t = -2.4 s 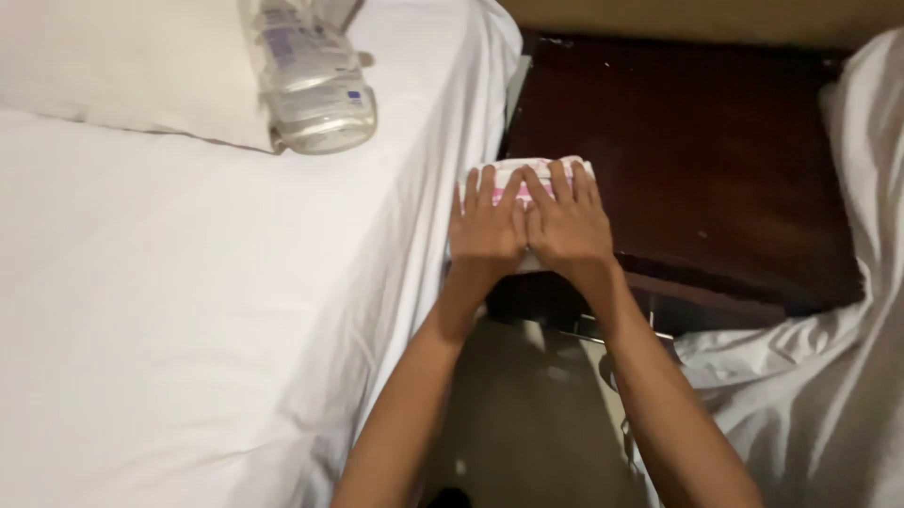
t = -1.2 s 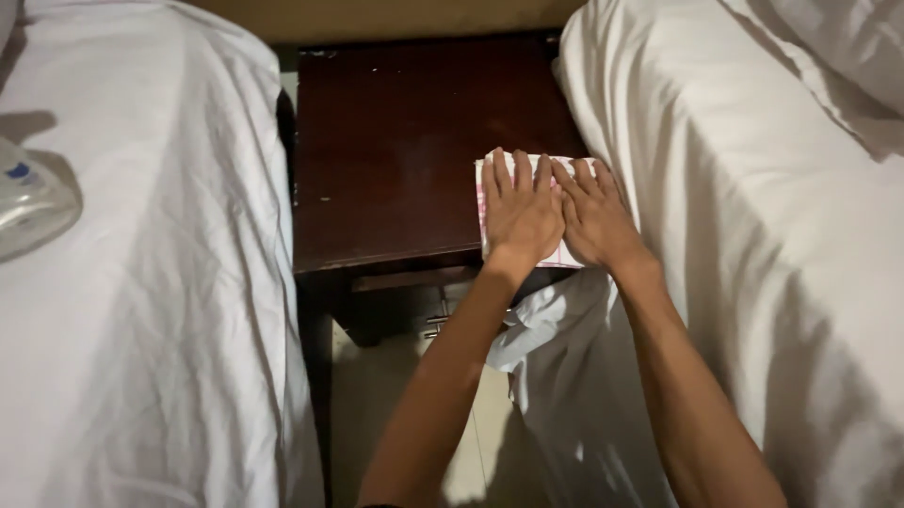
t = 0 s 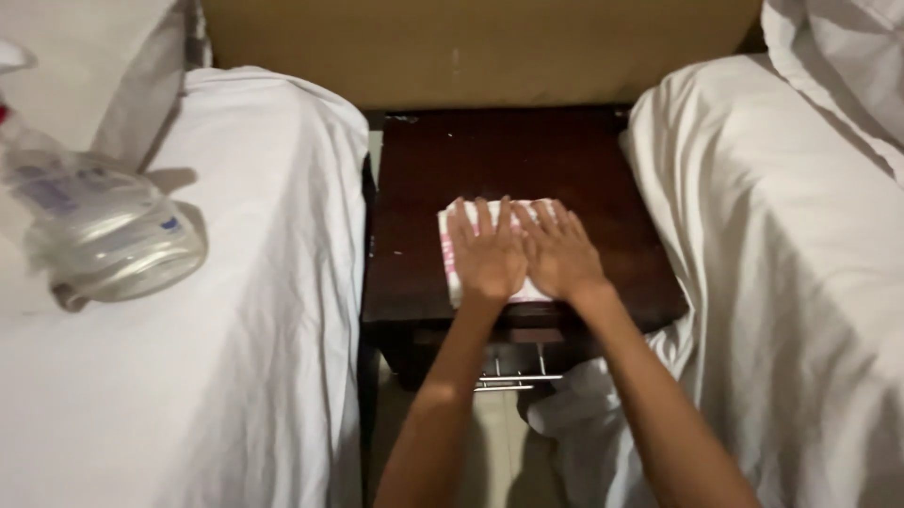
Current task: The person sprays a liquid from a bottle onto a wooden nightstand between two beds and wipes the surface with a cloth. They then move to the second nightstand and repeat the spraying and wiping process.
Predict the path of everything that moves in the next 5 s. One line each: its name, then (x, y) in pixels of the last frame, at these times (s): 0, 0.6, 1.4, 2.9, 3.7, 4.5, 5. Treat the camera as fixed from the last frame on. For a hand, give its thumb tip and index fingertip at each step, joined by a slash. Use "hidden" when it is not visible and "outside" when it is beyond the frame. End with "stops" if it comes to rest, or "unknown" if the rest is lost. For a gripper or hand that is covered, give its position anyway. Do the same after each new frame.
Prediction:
white and pink checked cloth: (506, 251) (553, 241) (425, 252) (511, 269) (372, 128) (225, 164) outside
clear spray bottle with white and red trigger: (96, 219) (96, 219) (96, 219) (96, 219) (96, 219) (174, 210) outside
left hand: (525, 229)/(503, 197) (555, 225)/(547, 192) (421, 231)/(405, 204) (480, 305)/(498, 269) (291, 210)/(257, 164) (180, 194)/(100, 175) outside
right hand: (523, 236)/(519, 203) (558, 223)/(561, 191) (426, 236)/(424, 201) (517, 321)/(514, 254) (425, 157)/(399, 114) (233, 185)/(241, 190) outside

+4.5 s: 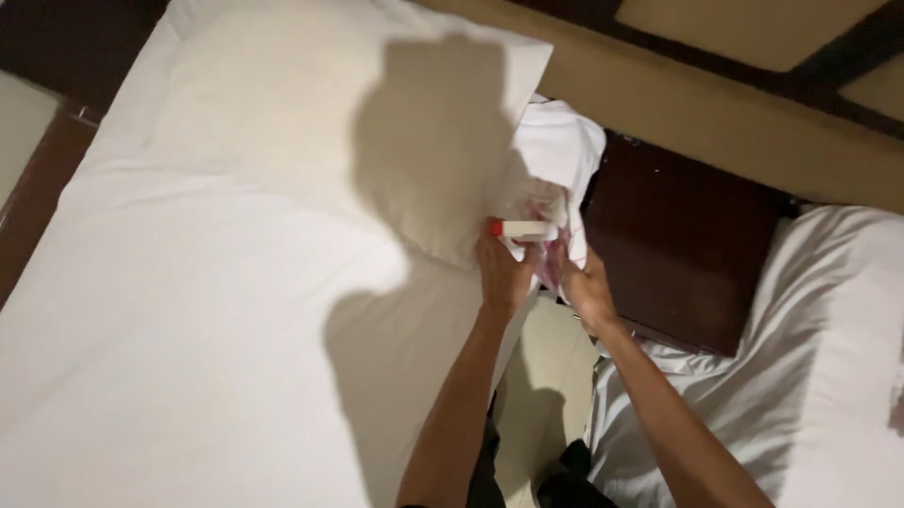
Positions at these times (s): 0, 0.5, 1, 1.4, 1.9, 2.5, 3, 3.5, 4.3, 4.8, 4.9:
white and pink checked cloth: (555, 233) (686, 236) outside outside outside outside outside hidden hidden hidden hidden
clear spray bottle with white and red trigger: (520, 243) (595, 249) (861, 495) outside outside outside outside hidden hidden hidden hidden
left hand: (529, 241)/(497, 218) (636, 234)/(604, 186) outside outside unknown
right hand: (562, 257)/(555, 245) (689, 279)/(683, 253) outside outside outside outside outside unknown

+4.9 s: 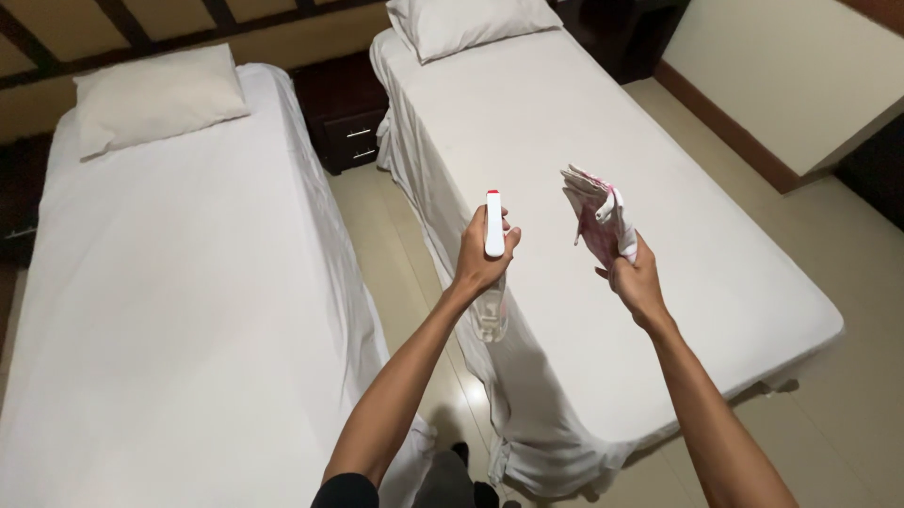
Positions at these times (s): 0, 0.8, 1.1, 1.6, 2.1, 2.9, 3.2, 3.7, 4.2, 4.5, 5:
white and pink checked cloth: (600, 216) (530, 274) (485, 349) (459, 446) outside outside outside outside outside outside outside
clear spray bottle with white and red trigger: (492, 268) (408, 334) (345, 413) outside outside outside outside outside outside outside outside
left hand: (517, 232)/(503, 215) (434, 297)/(420, 272) (375, 376)/(367, 345) (311, 479)/(304, 440) outside outside outside outside outside outside outside
right hand: (619, 262)/(608, 227) (555, 327)/(541, 285) (506, 413)/(496, 361) outside/(477, 457) outside outside outside outside outside outside outside

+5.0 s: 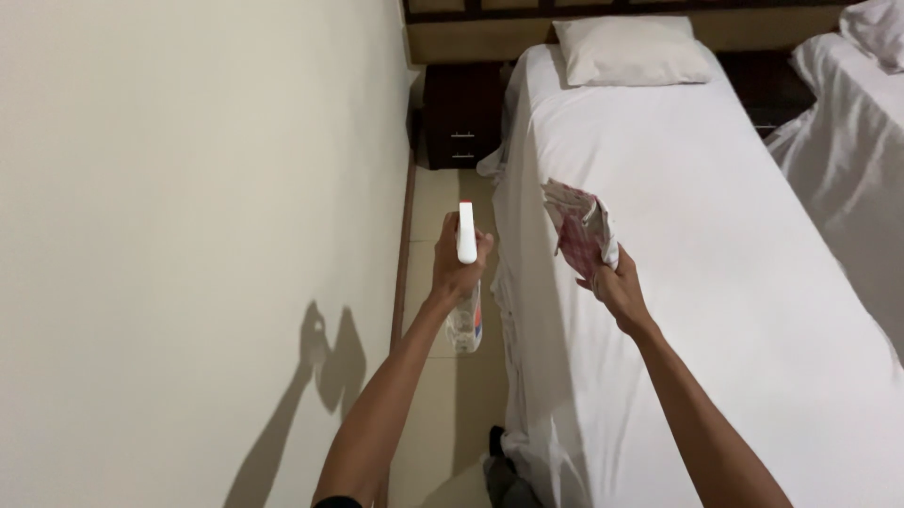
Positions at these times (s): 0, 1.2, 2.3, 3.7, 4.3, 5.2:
white and pink checked cloth: (581, 231) (517, 73) (489, 24) (505, 49) (521, 56) (486, 90)
clear spray bottle with white and red trigger: (465, 278) (428, 81) (427, 37) (456, 47) (476, 51) (444, 96)
left hand: (489, 237)/(474, 223) (444, 48)/(433, 47) (436, 21)/(431, 18) (467, 37)/(461, 35) (488, 43)/(482, 39) (452, 87)/(448, 85)
right hand: (600, 268)/(589, 239) (524, 86)/(519, 82) (494, 33)/(490, 27) (510, 56)/(509, 58) (525, 66)/(524, 67) (489, 102)/(487, 93)

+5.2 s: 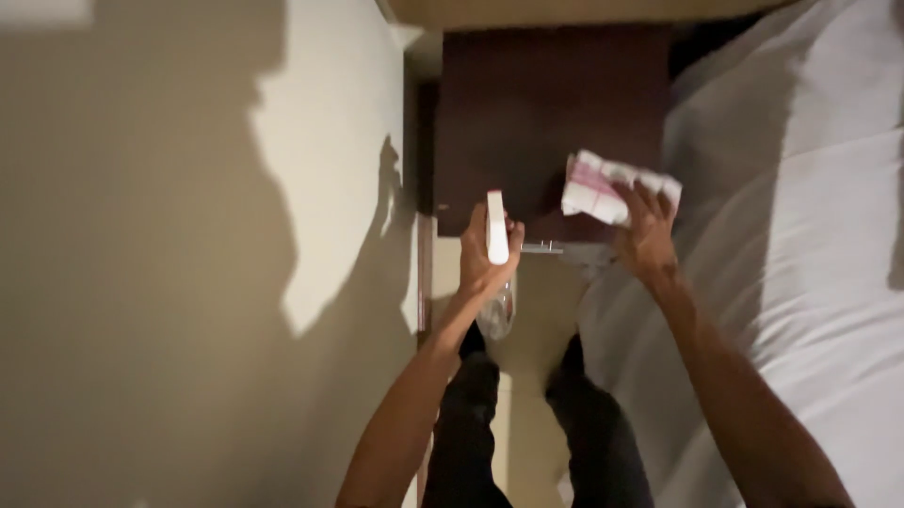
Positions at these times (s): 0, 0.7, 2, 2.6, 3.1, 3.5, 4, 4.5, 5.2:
white and pink checked cloth: (617, 192) (591, 202) stops
clear spray bottle with white and red trigger: (496, 268) (505, 228) (533, 201) (594, 211) (623, 221) (555, 225) (520, 244) (596, 238) outside
left hand: (519, 226)/(507, 214) (531, 191)/(517, 177) (561, 185)/(527, 152) (627, 201)/(593, 159) (663, 207)/(618, 169) (585, 206)/(555, 169) (538, 225)/(523, 195) (633, 227)/(588, 182) outside
right hand: (618, 225)/(616, 185) (520, 262)/(534, 173) (515, 178)/(528, 160) (580, 182)/(601, 162) (609, 191)/(623, 180) (532, 196)/(543, 185) (495, 221)/(505, 209) (575, 212)/(598, 186) outside

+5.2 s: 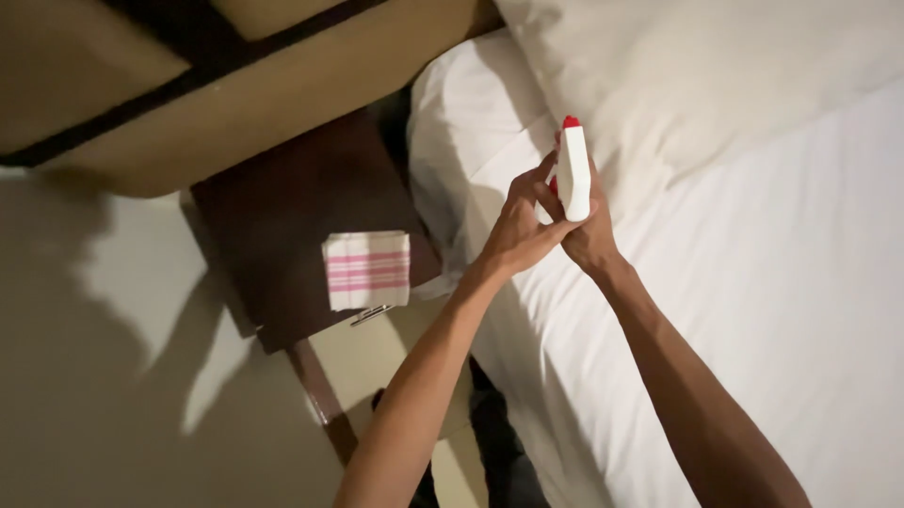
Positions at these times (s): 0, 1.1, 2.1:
white and pink checked cloth: (367, 270) (367, 270) (381, 256)
clear spray bottle with white and red trigger: (568, 190) (589, 200) hidden
left hand: (597, 211)/(567, 147) (572, 254)/(550, 197) (379, 293)/(391, 254)
right hand: (545, 190)/(563, 136) (568, 257)/(622, 223) (402, 311)/(397, 253)

